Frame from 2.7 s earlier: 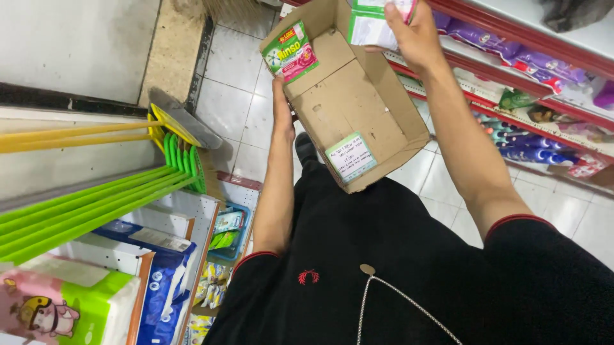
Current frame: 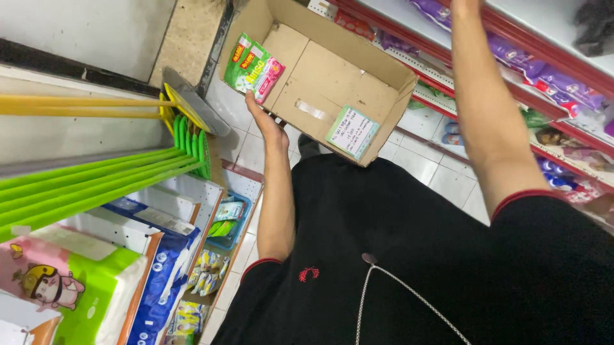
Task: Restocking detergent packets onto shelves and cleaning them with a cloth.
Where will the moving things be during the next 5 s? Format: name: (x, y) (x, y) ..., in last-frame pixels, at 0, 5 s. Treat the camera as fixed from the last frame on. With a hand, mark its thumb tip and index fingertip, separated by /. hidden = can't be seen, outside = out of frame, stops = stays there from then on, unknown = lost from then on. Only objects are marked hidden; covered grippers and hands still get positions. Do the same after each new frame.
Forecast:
open cardboard box: (321, 77) (403, 122)
green and pink Rinso packet: (240, 56) (328, 59)
green and pink Rinso packet: (258, 73) (357, 85)
left hand: (246, 85)/(254, 90) (329, 92)/(335, 80)

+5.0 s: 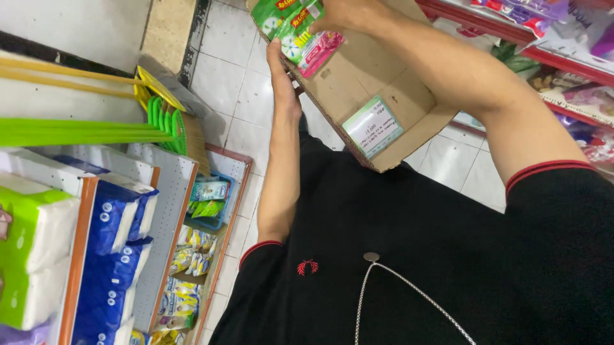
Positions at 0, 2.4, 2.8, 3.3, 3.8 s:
open cardboard box: (363, 77) (325, 60) (326, 65) (330, 64) (321, 65)
green and pink Rinso packet: (273, 14) (241, 13) (246, 23) (242, 9) (234, 5)
green and pink Rinso packet: (309, 40) (269, 40) (272, 50) (271, 40) (263, 37)
green and purple Rinso packet: (313, 10) outside outside outside outside
left hand: (274, 47)/(291, 40) (242, 52)/(270, 51) (246, 60)/(269, 56) (243, 51)/(259, 46) (235, 44)/(246, 38)
right hand: (315, 31)/(325, 16) outside (284, 13)/(280, 2) (273, 3)/outside (254, 5)/outside

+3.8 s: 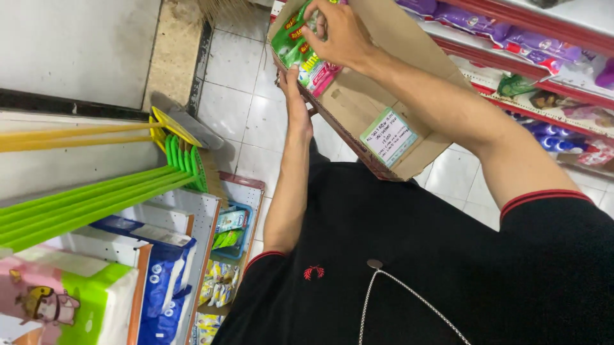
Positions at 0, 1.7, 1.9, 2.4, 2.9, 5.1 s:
open cardboard box: (369, 88) (348, 81) (365, 77) (388, 93) (398, 97) (386, 88)
green and pink Rinso packet: (288, 34) (261, 35) hidden hidden hidden hidden
green and pink Rinso packet: (313, 63) (288, 60) (276, 41) (298, 47) (321, 52) (311, 36)
green and purple Rinso packet: (314, 16) (293, 17) (307, 21) (359, 16) hidden hidden
green and pink Rinso packet: hidden (328, 34) (296, 69) (338, 78) (356, 78) (332, 61)
left hand: (291, 72)/(291, 63) (271, 73)/(266, 68) (278, 70)/(270, 66) (310, 72)/(303, 60) (324, 70)/(310, 57) (300, 65)/(295, 56)
right hand: (308, 33)/(307, 22) (323, 12)/(324, 14) (295, 61)/(296, 57) (328, 61)/(311, 42) (325, 33)/(325, 31) unknown

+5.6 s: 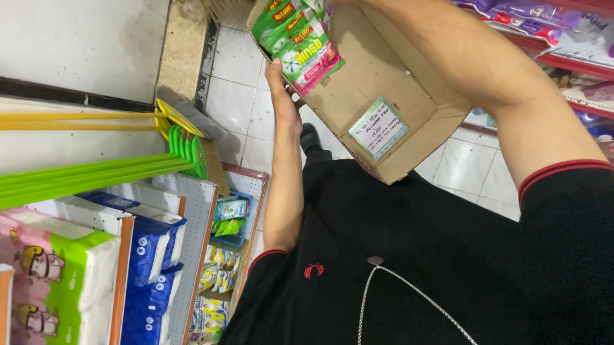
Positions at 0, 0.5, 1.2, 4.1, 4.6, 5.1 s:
open cardboard box: (366, 81) (361, 85) (342, 86) (377, 57) (377, 63) (371, 83)
green and pink Rinso packet: (291, 31) (281, 33) (268, 37) (285, 44) hidden hidden
green and pink Rinso packet: (312, 58) (307, 57) (294, 59) (319, 58) (315, 49) (315, 52)
green and purple Rinso packet: hidden (316, 14) (299, 14) (299, 7) hidden hidden
left hand: (274, 66)/(278, 55) (273, 70)/(268, 57) (261, 74)/(258, 62) (278, 75)/(295, 64) (272, 61)/(277, 51) (273, 56)/(273, 46)

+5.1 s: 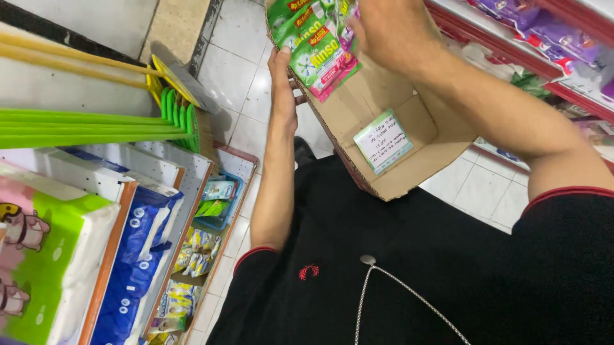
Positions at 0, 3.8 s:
open cardboard box: (374, 101) (358, 57)
green and pink Rinso packet: (324, 59) (295, 37)
green and purple Rinso packet: (345, 19) outside
left hand: (282, 56)/(281, 45) (254, 41)/(279, 37)
right hand: (350, 37)/(351, 32) outside

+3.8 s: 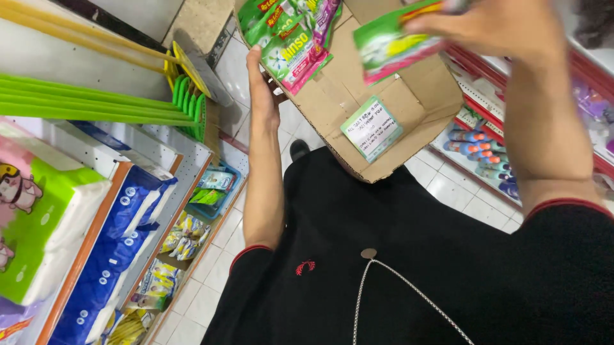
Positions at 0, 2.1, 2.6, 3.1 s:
open cardboard box: (353, 84) (339, 60) (327, 45) (332, 51)
green and pink Rinso packet: (296, 56) (261, 14) (251, 19) (244, 20)
green and purple Rinso packet: (319, 11) outside outside outside
green and pink Rinso packet: (400, 43) (291, 45) (283, 44) (275, 43)
left hand: (253, 54)/(282, 51) (238, 25)/(269, 34) (236, 52)/(251, 46) (230, 51)/(247, 40)

